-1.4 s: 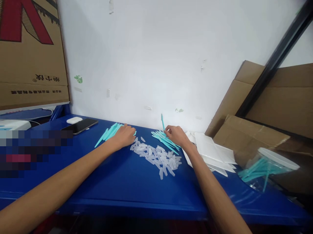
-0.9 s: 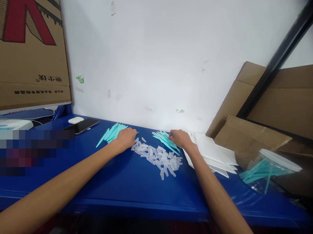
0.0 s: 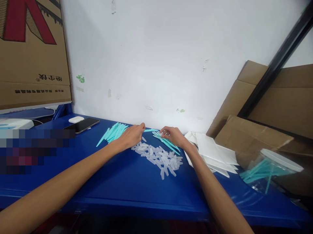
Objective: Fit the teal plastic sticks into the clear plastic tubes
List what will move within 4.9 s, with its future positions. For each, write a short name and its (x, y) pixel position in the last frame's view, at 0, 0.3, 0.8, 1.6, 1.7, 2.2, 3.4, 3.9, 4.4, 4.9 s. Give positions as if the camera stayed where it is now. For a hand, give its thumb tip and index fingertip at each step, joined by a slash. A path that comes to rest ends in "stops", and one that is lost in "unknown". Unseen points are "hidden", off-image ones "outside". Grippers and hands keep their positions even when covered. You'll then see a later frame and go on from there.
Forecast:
teal plastic stick: (145, 131) (147, 130) (147, 132) (147, 130) (148, 130) (150, 130) (169, 134) hidden hidden hidden
clear plastic tube: (162, 134) (161, 131) (163, 130) (167, 125) (163, 127) (161, 128) (166, 129) hidden hidden hidden
teal plastic stick: hidden hidden hidden hidden hidden hidden hidden (130, 142) (133, 135) (144, 129)
clear plastic tube: hidden hidden hidden hidden hidden hidden hidden hidden (161, 145) (158, 128)
left hand: (143, 131)/(144, 131) (146, 132)/(146, 132) (145, 133)/(145, 134) (146, 131)/(146, 133) (147, 131)/(146, 133) (148, 130)/(147, 134) (134, 137)/(132, 137) (133, 138)/(134, 138) (134, 139)/(133, 139) (142, 130)/(144, 129)
right hand: (162, 136)/(161, 134) (162, 132)/(162, 132) (162, 130)/(163, 130) (166, 125)/(166, 125) (165, 125)/(165, 125) (162, 127)/(163, 127) (169, 133)/(170, 134) (161, 145)/(164, 145) (160, 147)/(163, 149) (161, 129)/(160, 128)

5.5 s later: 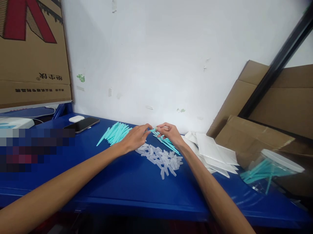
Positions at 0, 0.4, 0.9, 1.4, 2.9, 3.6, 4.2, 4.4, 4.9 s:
teal plastic stick: (151, 131) (153, 128) (172, 131) hidden hidden hidden hidden hidden hidden
clear plastic tube: (158, 129) (160, 124) (169, 124) hidden hidden hidden hidden hidden hidden
teal plastic stick: hidden hidden hidden (137, 131) (150, 129) (152, 131) (171, 131) (169, 135) hidden
clear plastic tube: hidden hidden hidden hidden (161, 127) (159, 129) (173, 121) (164, 130) hidden
left hand: (151, 131)/(152, 130) (152, 130)/(154, 125) (133, 138)/(133, 137) (135, 134)/(136, 133) (150, 129)/(151, 129) (152, 131)/(154, 125) (130, 136)/(130, 134) (129, 136)/(131, 136) (134, 130)/(135, 128)
right hand: (158, 129)/(158, 129) (158, 126)/(156, 127) (169, 126)/(169, 129) (162, 142)/(162, 142) (164, 126)/(163, 125) (156, 130)/(154, 129) (172, 120)/(168, 122) (167, 131)/(167, 133) (154, 136)/(149, 134)

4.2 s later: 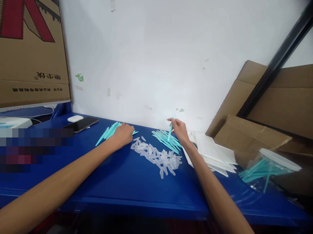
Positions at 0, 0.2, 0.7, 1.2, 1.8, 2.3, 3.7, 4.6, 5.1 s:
clear plastic tube: (173, 121) (164, 130) hidden hidden hidden hidden hidden hidden hidden
teal plastic stick: hidden hidden (136, 128) (137, 128) (142, 131) (143, 133) (149, 128) (166, 136) hidden
clear plastic tube: hidden hidden hidden (148, 139) (153, 135) (155, 132) (155, 126) (161, 132) hidden
left hand: (129, 135)/(129, 134) (129, 135)/(130, 135) (133, 129)/(134, 128) (138, 130)/(136, 133) (143, 131)/(143, 131) (140, 133)/(143, 135) (149, 129)/(152, 126) (129, 136)/(130, 137) (131, 136)/(131, 136)
right hand: (171, 119)/(167, 122) (166, 130)/(167, 132) (153, 136)/(149, 134) (151, 140)/(147, 139) (155, 138)/(150, 135) (157, 134)/(153, 131) (156, 126)/(155, 128) (163, 133)/(163, 132) (152, 141)/(152, 142)

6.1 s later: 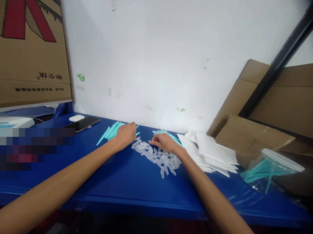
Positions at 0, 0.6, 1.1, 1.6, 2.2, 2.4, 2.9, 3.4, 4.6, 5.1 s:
teal plastic stick: (134, 129) (148, 127) (150, 130) (150, 130) (169, 134) (168, 136) hidden hidden hidden hidden
clear plastic tube: (151, 142) (160, 125) (158, 127) (156, 125) (165, 129) (163, 131) hidden hidden hidden hidden
teal plastic stick: hidden hidden hidden hidden hidden hidden (134, 130) (140, 130) (147, 133) (147, 131)
clear plastic tube: hidden hidden hidden hidden hidden hidden hidden (156, 142) (158, 129) (157, 128)
left hand: (132, 131)/(133, 129) (148, 128)/(148, 127) (150, 129)/(151, 128) (148, 126)/(151, 125) (131, 138)/(132, 138) (132, 138)/(133, 137) (135, 130)/(134, 130) (141, 130)/(141, 129) (151, 135)/(149, 136) (150, 131)/(145, 138)
right hand: (149, 142)/(153, 144) (163, 122)/(163, 121) (155, 128)/(157, 126) (156, 126)/(155, 125) (167, 131)/(165, 128) (164, 132)/(163, 130) (161, 149)/(159, 146) (158, 144)/(160, 144) (159, 128)/(157, 128) (159, 127)/(158, 128)

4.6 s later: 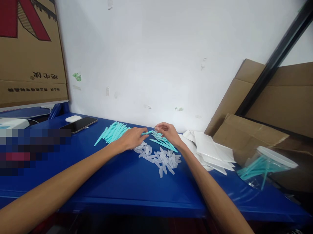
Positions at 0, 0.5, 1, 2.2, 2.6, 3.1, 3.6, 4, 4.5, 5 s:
teal plastic stick: (145, 133) (146, 131) (147, 131) (142, 131) (147, 127) (166, 135) hidden hidden hidden hidden
clear plastic tube: (156, 129) (155, 128) (155, 128) (143, 117) (142, 118) (162, 131) hidden hidden hidden hidden
teal plastic stick: hidden hidden hidden hidden hidden hidden (131, 134) (140, 129) (142, 132) (144, 132)
clear plastic tube: hidden hidden hidden hidden hidden hidden hidden (151, 145) (152, 144) (157, 132)
left hand: (149, 135)/(147, 136) (148, 131)/(144, 138) (148, 132)/(147, 133) (147, 120)/(145, 120) (142, 122)/(141, 126) (131, 137)/(131, 140) (132, 136)/(132, 137) (137, 130)/(138, 130) (143, 131)/(142, 132) (144, 132)/(144, 133)
right hand: (157, 128)/(156, 128) (157, 127)/(156, 128) (157, 128)/(154, 127) (153, 128)/(147, 131) (152, 132)/(150, 136) (165, 134)/(165, 135) (151, 149)/(151, 146) (150, 146)/(152, 146) (152, 145)/(153, 146) (156, 135)/(155, 136)

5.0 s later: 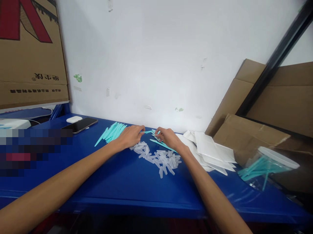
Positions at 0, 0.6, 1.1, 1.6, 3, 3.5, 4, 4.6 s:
teal plastic stick: (144, 133) (145, 134) (147, 134) (149, 133) (167, 136) hidden hidden hidden
teal plastic stick: hidden hidden hidden hidden hidden (135, 130) (138, 132) (147, 130)
clear plastic tube: hidden hidden hidden hidden hidden hidden (143, 143) (161, 125)
left hand: (144, 133)/(144, 134) (145, 134)/(145, 135) (149, 136)/(147, 134) (148, 135)/(149, 135) (128, 137)/(130, 136) (129, 135)/(132, 131) (138, 132)/(137, 132) (147, 131)/(145, 130)
right hand: (157, 135)/(156, 136) (156, 135)/(154, 135) (151, 136)/(148, 133) (152, 135)/(150, 131) (166, 134)/(167, 135) (146, 141)/(144, 140) (143, 144)/(144, 144) (161, 123)/(161, 122)

